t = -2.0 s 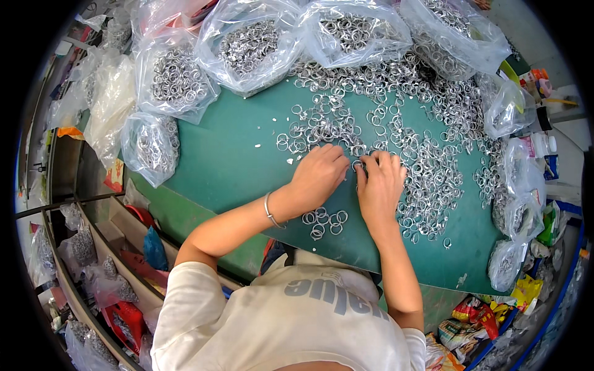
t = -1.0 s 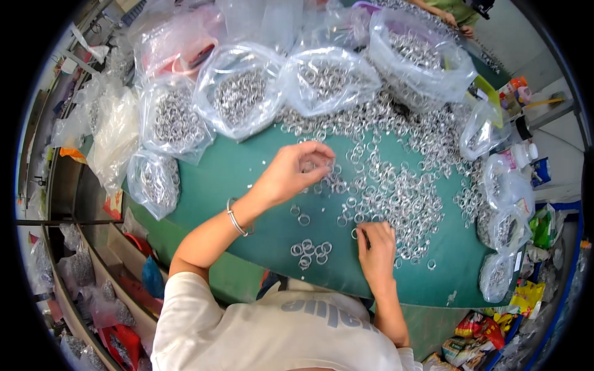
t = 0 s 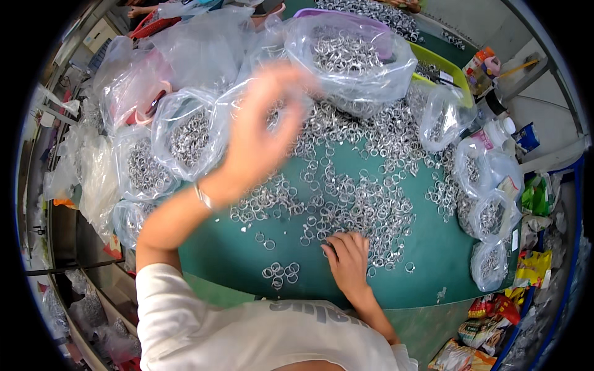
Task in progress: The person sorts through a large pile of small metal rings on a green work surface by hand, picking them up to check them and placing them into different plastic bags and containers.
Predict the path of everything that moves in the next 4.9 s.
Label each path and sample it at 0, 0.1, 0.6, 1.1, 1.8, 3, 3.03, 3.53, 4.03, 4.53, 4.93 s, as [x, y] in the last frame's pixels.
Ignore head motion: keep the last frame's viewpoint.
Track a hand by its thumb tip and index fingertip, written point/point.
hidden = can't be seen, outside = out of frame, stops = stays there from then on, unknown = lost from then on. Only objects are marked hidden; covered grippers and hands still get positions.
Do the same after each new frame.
left hand: [296, 107]/[311, 78] [314, 219]/[328, 196] [302, 230]/[313, 220] [320, 227]/[328, 212] [342, 268]/[354, 255] [346, 246]/[349, 240] [345, 245]/[348, 238] [365, 250]/[374, 240] [362, 242]/[372, 229] [364, 243]/[378, 234] [383, 259]/[400, 251]
right hand: [327, 246]/[331, 239] [328, 252]/[336, 236] [394, 230]/[397, 217] [357, 261]/[360, 255] [393, 266]/[399, 254] [381, 282]/[388, 273] [382, 284]/[388, 275] [388, 277]/[396, 269] [402, 259]/[409, 254] [399, 265]/[407, 254] [401, 274]/[406, 262]

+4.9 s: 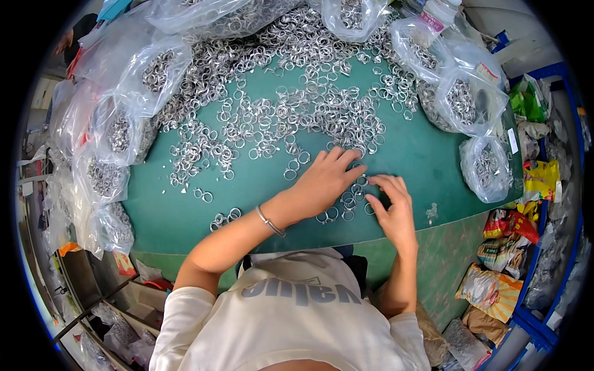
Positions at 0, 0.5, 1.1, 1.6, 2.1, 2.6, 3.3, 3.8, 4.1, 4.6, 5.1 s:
single silver ring: hidden hidden hidden hidden hidden [322, 177] [315, 180] [170, 211] [160, 219] stops
left hand: [342, 182]/[360, 169] [332, 185]/[342, 175] [339, 198]/[347, 189] [346, 196]/[353, 189] [349, 195]/[352, 185] [327, 186]/[334, 175] [314, 181]/[322, 173] [171, 211]/[172, 205] [197, 204]/[193, 189] [289, 160]/[297, 144] [324, 174]/[337, 155]
right hand: [371, 196]/[373, 180] [377, 193]/[375, 184] [357, 214]/[363, 200] [354, 208]/[359, 193] [363, 198]/[363, 191] [376, 191]/[373, 186] [360, 161]/[361, 143] [359, 168]/[359, 146] [377, 145]/[376, 134] [360, 165]/[364, 142] [364, 154]/[365, 145]

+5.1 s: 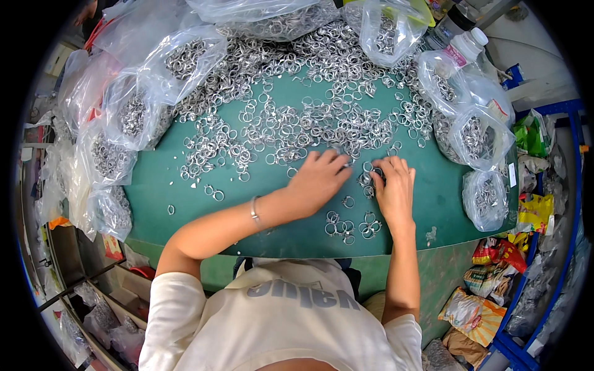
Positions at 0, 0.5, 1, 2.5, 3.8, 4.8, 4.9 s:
left hand: [336, 188]/[350, 172] [359, 173]/[367, 162] [355, 175]/[364, 177] [351, 191]/[360, 177] [348, 198]/[364, 189] [353, 207]/[368, 197] [357, 208]/[375, 195]
right hand: [376, 174]/[378, 165] [388, 167]/[393, 157] [370, 190]/[371, 178] [389, 180]/[392, 175] [398, 197]/[405, 182] [436, 167]/[442, 153] [410, 195]/[417, 175]

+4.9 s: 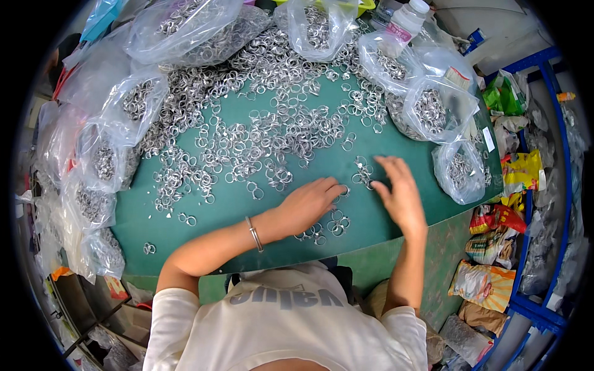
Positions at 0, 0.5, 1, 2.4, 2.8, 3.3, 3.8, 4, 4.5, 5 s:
handful of small silver rings: hidden hidden [339, 211] [339, 211] [325, 219] [311, 239] [315, 271] [313, 268] [245, 203] [177, 10]
left hand: [325, 207]/[341, 191] [334, 182]/[346, 177] [322, 198]/[334, 192] [307, 247]/[315, 227] [309, 263]/[327, 263] [310, 233]/[337, 238] [321, 249]/[333, 263] [324, 255]/[325, 274] [236, 179]/[234, 196] outside
right hand: [377, 183]/[380, 162] [368, 195]/[367, 183] [357, 191]/[356, 179] [355, 212]/[357, 192] [316, 245]/[310, 208] [309, 259]/[300, 239] [320, 277]/[316, 271] [341, 253]/[333, 248] [321, 232]/[311, 229] [316, 230]/[310, 223]

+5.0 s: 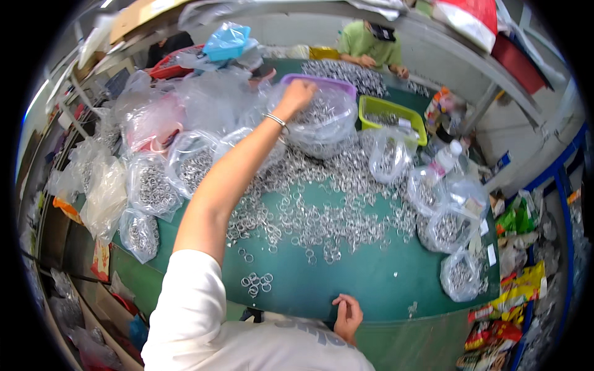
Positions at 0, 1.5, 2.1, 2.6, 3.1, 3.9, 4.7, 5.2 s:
single silver ring: hidden hidden hidden [361, 274] [342, 282] [192, 259] hidden hidden
large silver ring: hidden hidden hidden hidden hidden hidden [352, 281] [336, 280]
left hand: [316, 85]/[315, 88] [333, 270]/[341, 261] [338, 273]/[343, 267] [350, 281]/[361, 267] [336, 282]/[340, 277] [197, 260]/[191, 251] [345, 291]/[354, 277] [333, 285]/[337, 281]
right hand: [342, 300]/[340, 294] [366, 271]/[370, 259] [361, 267]/[364, 260] [362, 280]/[366, 276] [365, 275]/[370, 264] [379, 279]/[384, 268] [352, 288]/[353, 286] [346, 267]/[352, 244]

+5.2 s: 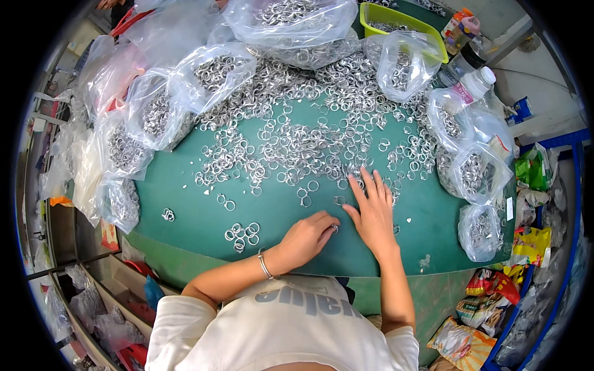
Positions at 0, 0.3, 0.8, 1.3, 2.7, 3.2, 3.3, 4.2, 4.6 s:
bunch of large silver rings: [242, 236] [242, 236] [242, 236] [242, 236] [245, 276] [183, 265] [134, 233] hidden hidden
large silver ring: [334, 228] [305, 231] [214, 226] [204, 225] [196, 230] stops
left hand: [332, 232]/[336, 226] [302, 232]/[306, 225] [213, 225]/[210, 220] [205, 227]/[202, 221] [256, 256]/[271, 260] [183, 243]/[187, 254] [125, 220]/[130, 224] [132, 146]/[130, 136] [275, 177]/[277, 154]
right hand: [348, 206]/[353, 177] [358, 216]/[361, 197] [355, 218]/[355, 205] [358, 218]/[359, 205] [256, 286]/[244, 275] [279, 235]/[273, 233] [280, 231]/[275, 229] [301, 221]/[301, 210] [286, 182]/[283, 157]

